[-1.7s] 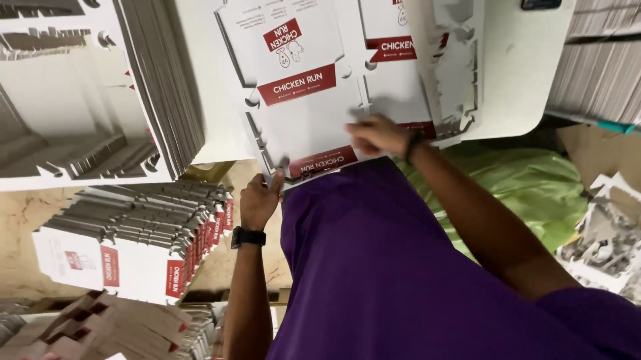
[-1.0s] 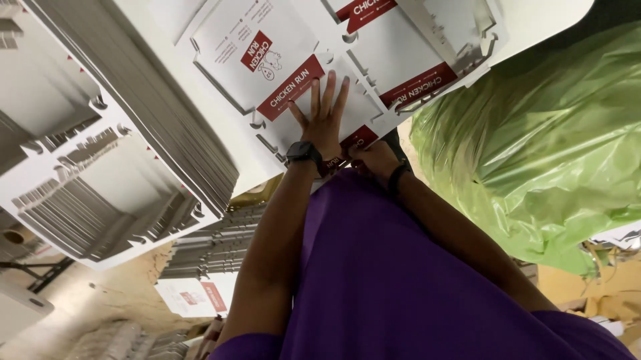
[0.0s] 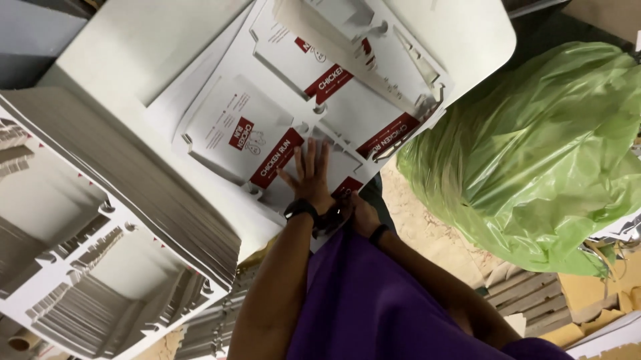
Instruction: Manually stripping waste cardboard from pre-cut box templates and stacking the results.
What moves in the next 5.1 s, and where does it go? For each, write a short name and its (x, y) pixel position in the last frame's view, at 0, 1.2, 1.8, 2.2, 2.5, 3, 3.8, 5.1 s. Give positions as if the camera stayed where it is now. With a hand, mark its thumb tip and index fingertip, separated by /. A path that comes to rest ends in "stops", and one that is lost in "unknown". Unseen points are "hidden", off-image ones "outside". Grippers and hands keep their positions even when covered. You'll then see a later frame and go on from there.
white cardboard waste frame: (311, 108) (312, 113) (311, 110) (311, 124) stops
left hand: (319, 195)/(325, 144) (348, 200)/(325, 144) (320, 158)/(327, 140) (359, 189)/(305, 147) (361, 191)/(308, 144) (354, 188)/(308, 144) (354, 187)/(310, 145) (272, 201)/(246, 171)
right hand: (352, 187)/(353, 197) (358, 194)/(348, 202) (380, 160)/(368, 170) (369, 170)/(360, 181) (363, 169)/(356, 177) (367, 170)/(363, 193) (352, 176)/(353, 173) (366, 176)/(375, 188)

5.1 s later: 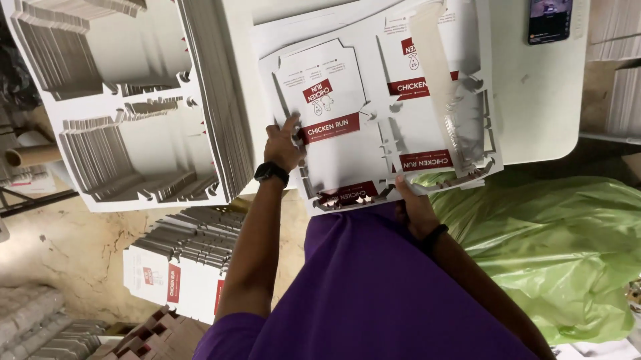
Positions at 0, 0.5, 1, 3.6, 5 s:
white cardboard waste frame: (379, 108) (378, 103) (383, 103) (430, 97) (383, 118)
left hand: (303, 154)/(299, 117) (292, 145)/(286, 124) (293, 142)/(292, 120) (195, 51)/outside (288, 138)/(297, 109)
right hand: (395, 174)/(394, 192) (390, 211)/(401, 225) (476, 104)/(468, 65) (522, 149)/(538, 112) (474, 137)/(483, 110)

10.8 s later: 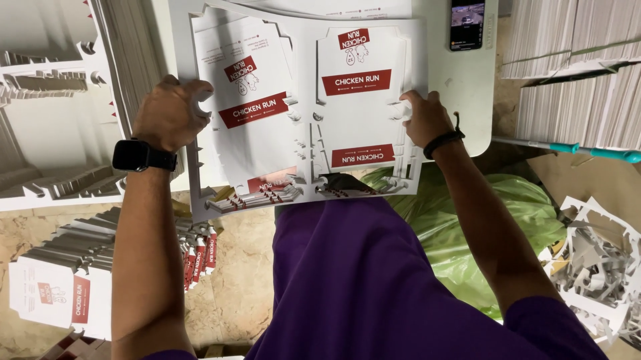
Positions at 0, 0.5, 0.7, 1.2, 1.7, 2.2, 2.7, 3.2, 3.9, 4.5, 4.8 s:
white cardboard waste frame: (306, 112) (306, 112) (305, 112) (306, 110) (309, 113) (305, 114) (302, 117) (301, 118) (295, 118) (120, 88) (33, 62)
left hand: (202, 119)/(210, 92) (201, 118)/(208, 93) (201, 119)/(209, 93) (199, 128)/(209, 95) (198, 159)/(219, 114) (195, 147)/(214, 109) (188, 152)/(207, 108) (185, 149)/(204, 101) (76, 185)/(103, 153) outside outside
right hand: (405, 125)/(403, 99) (399, 129)/(398, 102) (394, 128)/(394, 103) (397, 131)/(398, 106) (413, 132)/(414, 110) (393, 132)/(391, 102) (407, 134)/(399, 107) (416, 129)/(408, 102) (437, 98)/(425, 65) outside outside

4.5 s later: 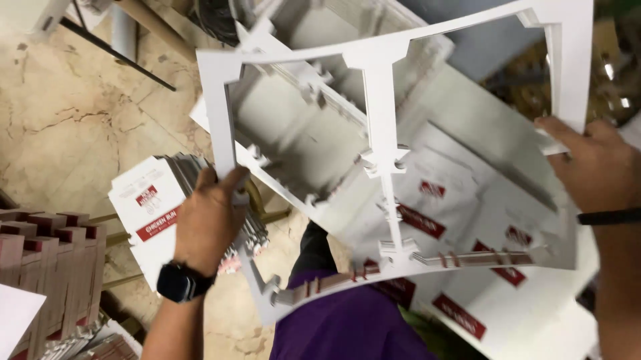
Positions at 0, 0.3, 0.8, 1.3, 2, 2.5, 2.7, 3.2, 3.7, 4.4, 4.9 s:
white cardboard waste frame: (384, 160) (336, 95) (315, 86) (326, 88) (327, 79) (319, 78) stops
bunch of die-cut Chicken Run box blanks: (419, 220) (419, 220) (419, 220) (419, 220) (419, 220) (419, 220) (419, 220) (414, 195) (430, 207) (368, 202) outside
left hand: (233, 205)/(245, 172) (217, 169)/(215, 138) (219, 161)/(215, 131) (261, 168)/(251, 146) (277, 164)/(262, 151) (366, 209)/(366, 198) (382, 237)/(356, 210) (375, 249)/(373, 260) (402, 254)/(401, 255) (305, 277)/(305, 254) outside
right hand: (550, 144)/(544, 117) (477, 13)/outside (400, 10)/(377, 0) (396, 16)/(375, 4) (421, 59)/(451, 7) (456, 336)/(474, 335) outside outside outside (430, 357)/outside (425, 320)/(426, 333)

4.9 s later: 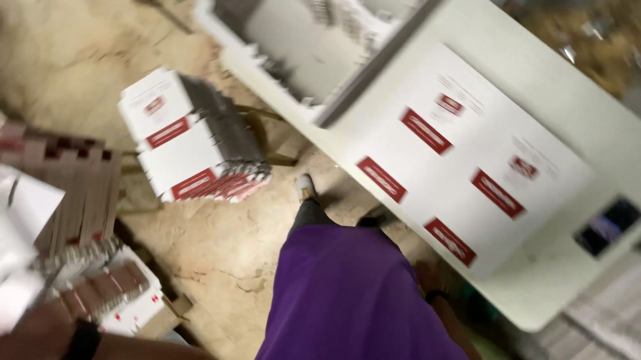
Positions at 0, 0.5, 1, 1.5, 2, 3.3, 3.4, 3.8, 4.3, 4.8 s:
bunch of die-cut Chicken Run box blanks: (15, 260) (39, 176) (175, 125) (167, 119) (173, 125) (173, 125) (173, 125) hidden hidden hidden
stack of rectangular printed Chicken Run sheets: (463, 162) (463, 162) (463, 162) (463, 162) (463, 162) (477, 158) (475, 157) (473, 157) (485, 155) (478, 157)
left hand: outside outside/(16, 195) (180, 177)/(198, 186) (188, 169)/(166, 156) (209, 182)/(194, 162) (356, 154)/(345, 143) (352, 152)/(342, 143) (354, 147)/(341, 142) (376, 140)/(357, 141) (374, 151)/(356, 139)
right hand: (420, 260)/(420, 274) (384, 203)/(394, 214) (360, 199)/(372, 208) (362, 228)/(369, 234) (364, 245)/(367, 247) (480, 272)/(502, 271) (476, 270)/(499, 271) (479, 262)/(495, 272) (477, 256)/(498, 269) (473, 257)/(496, 272)

